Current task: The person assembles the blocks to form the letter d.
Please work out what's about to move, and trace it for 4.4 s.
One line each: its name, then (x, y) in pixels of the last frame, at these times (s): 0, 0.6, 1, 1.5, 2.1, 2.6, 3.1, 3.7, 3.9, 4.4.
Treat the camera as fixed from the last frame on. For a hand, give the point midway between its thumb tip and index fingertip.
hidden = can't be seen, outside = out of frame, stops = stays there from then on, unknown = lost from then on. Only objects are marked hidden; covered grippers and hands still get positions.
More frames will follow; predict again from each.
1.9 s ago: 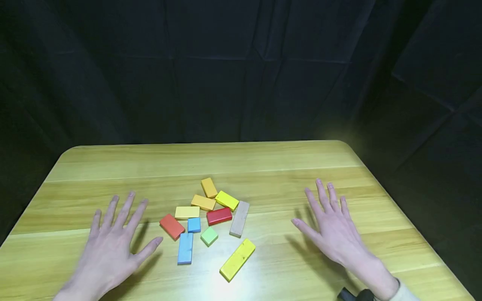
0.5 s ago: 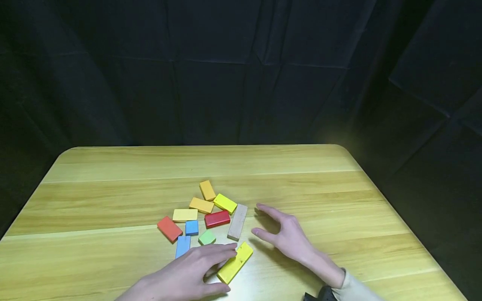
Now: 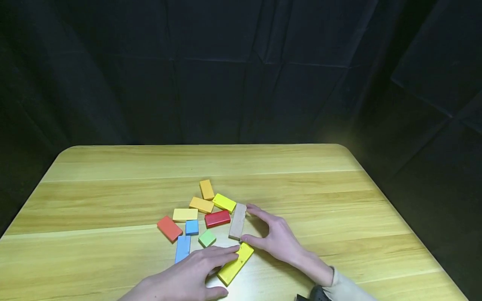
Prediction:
long yellow block: (236, 263) (239, 262) (241, 261) (241, 259) (251, 264) (270, 263) (275, 261) (277, 258) stops
long plain wooden block: (237, 222) (239, 219) (242, 216) (247, 215) (260, 216) (270, 216) stops
left hand: (243, 266) (245, 261) (249, 258) (250, 255) (258, 257) (276, 257) (281, 255) stops
right hand: (252, 219) (249, 216) (252, 213) (256, 214) (269, 214) (279, 214) stops

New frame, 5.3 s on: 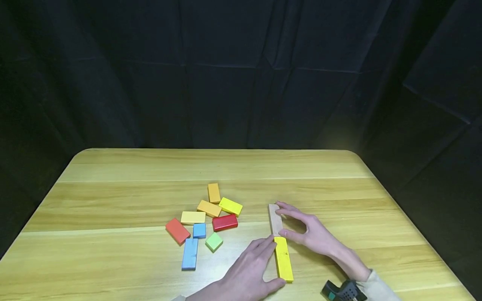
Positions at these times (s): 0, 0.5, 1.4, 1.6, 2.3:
left hand: (289, 255) (288, 254) (289, 255) (289, 255) (259, 242)
right hand: (284, 218) (284, 220) (284, 221) (284, 221) (283, 231)

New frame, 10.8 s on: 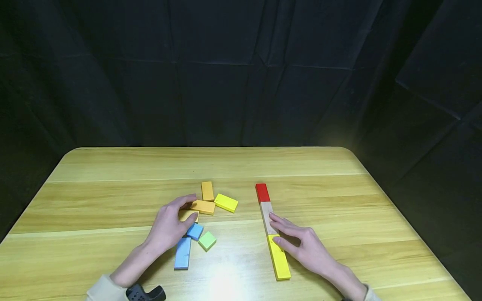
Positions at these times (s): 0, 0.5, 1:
orange block: (203, 207) (207, 208) (213, 211)
left hand: (209, 203) (215, 205) (224, 206)

